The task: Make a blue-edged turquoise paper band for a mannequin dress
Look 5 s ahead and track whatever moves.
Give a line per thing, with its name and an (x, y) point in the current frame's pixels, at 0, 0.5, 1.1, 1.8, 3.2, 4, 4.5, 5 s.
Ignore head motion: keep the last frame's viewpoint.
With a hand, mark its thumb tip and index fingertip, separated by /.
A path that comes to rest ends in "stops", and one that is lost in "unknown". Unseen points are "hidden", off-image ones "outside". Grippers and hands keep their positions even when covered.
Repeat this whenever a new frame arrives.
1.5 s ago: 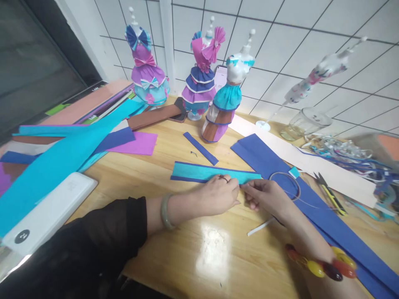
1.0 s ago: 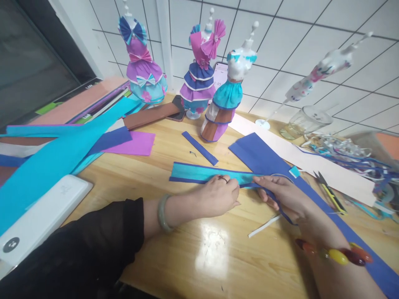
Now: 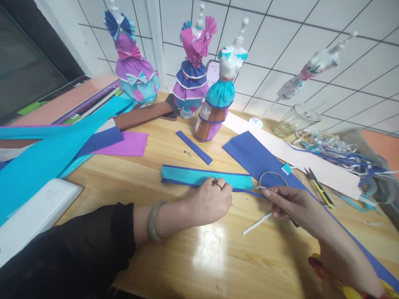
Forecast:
narrow blue paper edging strip: (251, 192) (246, 191) (245, 190) (245, 188) stops
right hand: (261, 193)/(261, 200) (256, 193)/(256, 197) (256, 192)/(256, 194) (257, 189)/(257, 192) (251, 185)/(255, 191) (251, 185)/(255, 190) (250, 183)/(253, 184) (248, 182)/(250, 178)

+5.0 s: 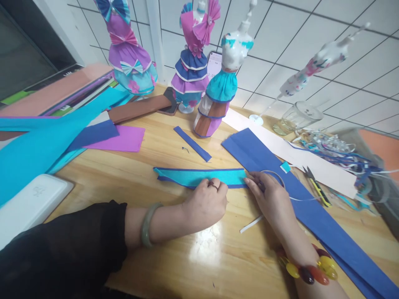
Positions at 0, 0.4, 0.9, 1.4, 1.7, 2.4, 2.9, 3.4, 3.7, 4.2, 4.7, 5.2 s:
turquoise paper band with blue edges: (201, 176) (201, 177) (201, 176) (201, 176) (202, 176) (203, 176) (209, 179) (207, 180) (206, 179) (204, 178) (206, 175) (203, 176)
left hand: (223, 201)/(218, 197) (224, 201)/(219, 195) (224, 200)/(217, 197) (225, 200)/(218, 196) (224, 200)/(218, 197) (223, 202)/(217, 197) (203, 170)/(195, 169) (196, 184)/(195, 175) (194, 185)/(185, 178) (188, 185)/(182, 173) (190, 185)/(188, 181) (190, 188)/(189, 181)
right hand: (247, 180)/(248, 176) (248, 202)/(236, 185) (262, 208)/(246, 186) (259, 209)/(245, 186) (256, 206)/(246, 185) (254, 200)/(248, 186) (250, 197)/(245, 185) (251, 196)/(245, 185) (246, 197)/(247, 187) (254, 211)/(252, 198) (286, 258)/(274, 245) (268, 225)/(263, 210)

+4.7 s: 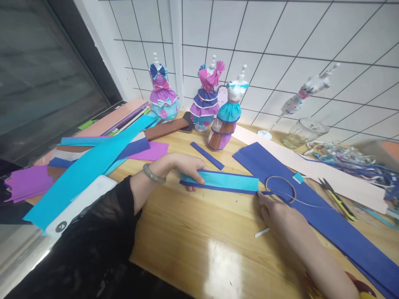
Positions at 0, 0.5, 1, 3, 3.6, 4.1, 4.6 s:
turquoise paper band with blue edges: (220, 180) (217, 181) (214, 188) (208, 192) (207, 189) (205, 187) (205, 185)
narrow blue paper edging strip: (256, 192) (256, 193) (261, 193) (260, 201) (255, 197) stops
yellow and green thread snips: (337, 199) (337, 199) (337, 199) hidden (255, 237) (256, 227) (257, 221)
left hand: (207, 186)/(204, 184) (207, 188)/(205, 184) (200, 198)/(201, 193) (215, 201)/(209, 198) (219, 195)/(217, 196) (219, 191)/(217, 192) (218, 189)/(216, 192)
right hand: (302, 261)/(291, 251) (281, 227)/(276, 214) (273, 197)/(265, 192) unknown

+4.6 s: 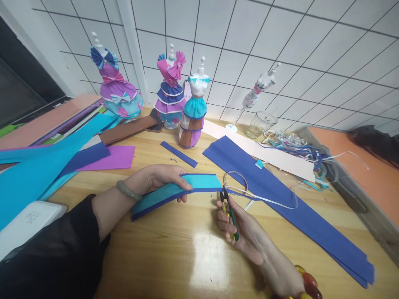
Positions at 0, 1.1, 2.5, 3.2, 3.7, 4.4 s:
turquoise paper band with blue edges: (178, 189) (174, 186) (197, 188) (225, 196) (220, 198) (210, 195)
narrow blue paper edging strip: (224, 189) (223, 188) (244, 201) (244, 201) (244, 201) hidden
yellow and green thread snips: (229, 213) (230, 210) (237, 199) (268, 168) (258, 170) (239, 178)
left hand: (191, 191)/(190, 194) (187, 190)/(184, 192) (207, 194)/(213, 188) (214, 236)/(213, 226) (221, 222)/(220, 224) (222, 210)/(222, 199)
right hand: (227, 198)/(219, 204) (228, 197)/(222, 204) (227, 191)/(219, 193) (251, 162)/(263, 176) (246, 164)/(254, 179) (229, 172)/(229, 182)

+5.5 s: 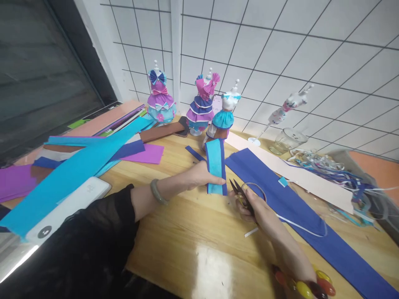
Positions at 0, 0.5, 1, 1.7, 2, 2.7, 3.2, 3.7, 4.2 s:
turquoise paper band with blue edges: (216, 164) (218, 170) (220, 172) (221, 174) (221, 173) (216, 166) (213, 160) (211, 156) (209, 156)
yellow and green thread snips: (241, 196) (232, 208) (229, 211) (229, 211) (230, 211) (228, 210) (221, 209) (221, 200) (236, 191)
left hand: (229, 184)/(225, 177) (220, 196)/(223, 183) unknown
right hand: (242, 190)/(234, 201) (230, 206)/(228, 219) (227, 207)/(225, 221) (226, 207)/(226, 222) (225, 207)/(226, 222) (225, 208)/(227, 224) (222, 211)/(223, 219) (219, 207)/(221, 199) (236, 188)/(233, 199)

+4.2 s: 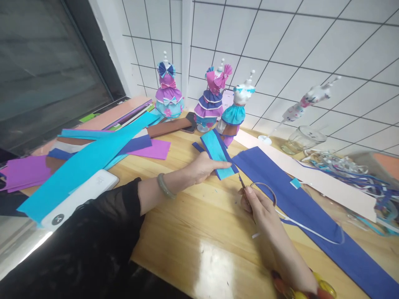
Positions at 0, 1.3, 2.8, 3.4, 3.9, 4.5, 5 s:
turquoise paper band with blue edges: (218, 153) (226, 155) (227, 155) (227, 155) (226, 153) (230, 160) (229, 160)
yellow and green thread snips: (245, 190) (243, 200) (238, 191) (237, 190) (253, 189) (254, 191) (262, 189)
left hand: (235, 165)/(229, 158) (238, 183)/(238, 172) (236, 181)/(230, 178) (234, 181)/(231, 177) (239, 181)/(232, 178) (242, 192)/(232, 184) (239, 176)/(234, 177)
right hand: (246, 187)/(241, 199) (246, 185)/(233, 196) (239, 190)/(234, 195) (240, 190)/(238, 200) (254, 184)/(241, 191) (244, 189)/(241, 193) (243, 187)/(247, 196)

